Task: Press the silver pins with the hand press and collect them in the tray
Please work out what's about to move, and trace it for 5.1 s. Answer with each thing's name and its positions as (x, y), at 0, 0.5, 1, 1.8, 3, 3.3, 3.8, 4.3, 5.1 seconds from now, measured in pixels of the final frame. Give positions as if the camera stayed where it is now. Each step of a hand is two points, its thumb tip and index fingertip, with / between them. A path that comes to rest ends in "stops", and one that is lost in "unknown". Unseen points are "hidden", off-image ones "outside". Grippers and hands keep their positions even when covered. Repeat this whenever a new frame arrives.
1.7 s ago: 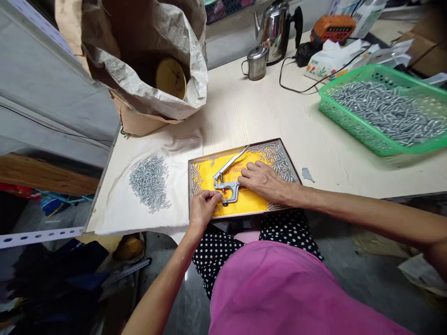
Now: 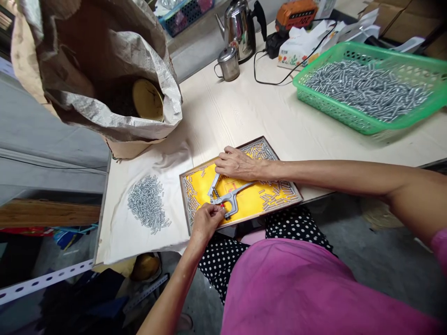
silver hand press: (223, 195) (224, 194) (227, 195) (231, 195) (216, 195) (224, 166) (225, 201) stops
left hand: (226, 209)/(223, 216) (224, 210)/(224, 218) (224, 210)/(224, 216) (234, 202)/(227, 184) (205, 179)/(206, 176) (219, 212)/(217, 211) (160, 195)/(163, 196) (164, 195)/(166, 199) (195, 203)/(191, 203)
right hand: (220, 170)/(220, 171) (220, 165)/(221, 167) (239, 194)/(224, 174) (234, 192)/(224, 183) (233, 194)/(234, 196) (245, 169)/(247, 171) (244, 197)/(248, 202) (241, 195)/(245, 195) (243, 195)/(242, 194)

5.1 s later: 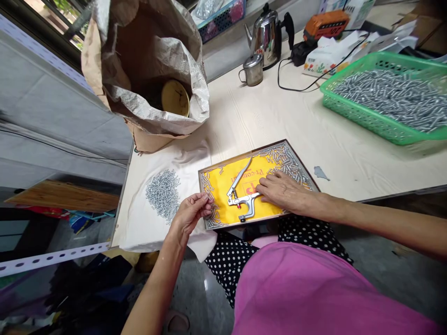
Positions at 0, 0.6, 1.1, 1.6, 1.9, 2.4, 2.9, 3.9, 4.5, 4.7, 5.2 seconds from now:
silver hand press: (243, 196) (243, 196) (243, 196) (244, 196) (243, 196) (243, 196) (245, 196) (237, 196) (239, 182) (245, 178) (238, 188)
small silver pin: (209, 195) (241, 210) (243, 210) (242, 211) (243, 211) (241, 212) hidden hidden hidden hidden hidden
small silver pin: hidden hidden hidden hidden hidden hidden hidden hidden hidden (179, 180) (225, 198)
left hand: (214, 196)/(210, 196) (246, 207)/(238, 212) (250, 206)/(242, 214) (249, 208)/(241, 216) (249, 208)/(242, 216) (244, 209)/(239, 216) (250, 206)/(242, 189) (185, 180)/(187, 181) (178, 184)/(180, 187) (179, 182)/(181, 185) (228, 200)/(224, 200)
right hand: (261, 194)/(260, 194) (261, 195)/(256, 196) (261, 194)/(256, 195) (261, 201)/(255, 193) (257, 196)/(249, 174) (257, 196)/(254, 179) (258, 193)/(256, 182) (255, 190)/(255, 196) (257, 179)/(256, 183) (267, 174)/(263, 177) (256, 186)/(254, 189)

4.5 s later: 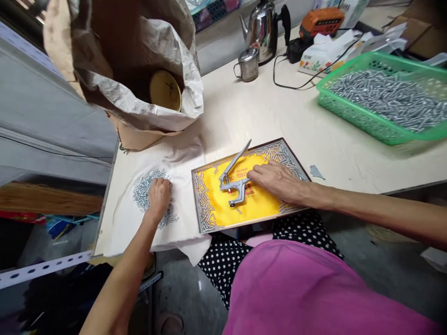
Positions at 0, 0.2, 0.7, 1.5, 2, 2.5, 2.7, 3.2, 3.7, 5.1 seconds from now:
silver hand press: (235, 182) (242, 178) (235, 189) (238, 192) (239, 195) (240, 196) (239, 196) (244, 193) (244, 193) (243, 186)
small silver pin: hidden (170, 181) (221, 200) (235, 207) (238, 212) (240, 214) (240, 214) hidden hidden hidden
left hand: (169, 185)/(172, 188) (170, 183)/(172, 186) (225, 203)/(220, 202) (242, 203)/(233, 211) (247, 210)/(234, 219) (249, 211)/(235, 220) (248, 210)/(235, 220) (251, 198)/(242, 176) (248, 193)/(245, 189) (168, 180)/(172, 181)
right hand: (254, 179)/(252, 183) (264, 175)/(260, 178) (253, 187)/(250, 190) (257, 190)/(253, 191) (258, 192)/(254, 195) (254, 197)/(244, 179) (251, 193)/(241, 173) (249, 190)/(246, 178) (249, 185)/(246, 187) (263, 185)/(262, 190)

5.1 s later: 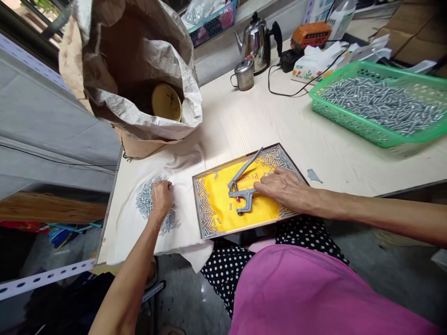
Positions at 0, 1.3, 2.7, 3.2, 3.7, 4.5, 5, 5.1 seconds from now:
silver hand press: (242, 191) (243, 199) (247, 198) (246, 201) (235, 200) (242, 199) stops
small silver pin: (171, 184) (241, 215) hidden hidden hidden hidden hidden hidden
left hand: (170, 186)/(174, 187) (246, 213)/(238, 220) (250, 200)/(247, 192) (248, 208)/(245, 192) (164, 194)/(169, 196) (187, 192)/(192, 193) (191, 207)/(198, 210) (191, 211)/(198, 214)
right hand: (262, 189)/(261, 195) (264, 197)/(260, 199) (251, 193)/(248, 190) (251, 200)/(246, 195) (261, 199)/(251, 203) (261, 203)/(264, 207) stops

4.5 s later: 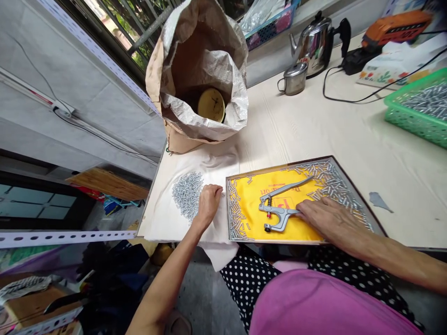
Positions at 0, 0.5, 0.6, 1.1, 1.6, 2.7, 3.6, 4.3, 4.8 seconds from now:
small silver pin: hidden hidden hidden hidden hidden hidden (267, 220) (267, 223) (274, 226)
left hand: (220, 190)/(224, 192) (222, 205)/(227, 209) (222, 209)/(227, 213) (201, 185)/(204, 187) (227, 205)/(232, 199) (202, 187)/(203, 189) (269, 217)/(264, 222) (274, 221)/(265, 228) (278, 227)/(269, 236)
right hand: (301, 217)/(303, 223) (299, 218)/(304, 223) (300, 219)/(304, 223) (299, 218)/(302, 222) (299, 218)/(305, 221) (296, 216)/(303, 219) (291, 209)/(288, 210) (289, 210)/(287, 208) (282, 204)/(274, 186)

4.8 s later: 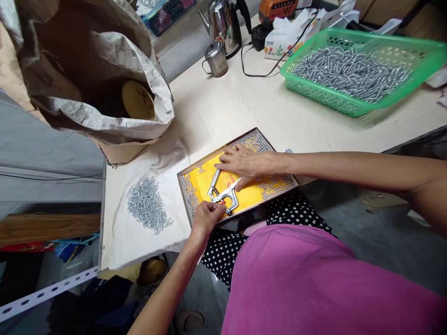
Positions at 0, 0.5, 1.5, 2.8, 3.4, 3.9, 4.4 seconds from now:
left hand: (228, 206)/(224, 216) (228, 205)/(226, 216) (223, 202)/(221, 209) (160, 196)/(164, 196) (153, 195)/(157, 195) (214, 199)/(211, 201) (220, 198)/(216, 205)
right hand: (230, 184)/(220, 170) (226, 165)/(226, 165) (234, 184)/(225, 177) (235, 187)/(234, 192) (239, 185)/(237, 189) stops

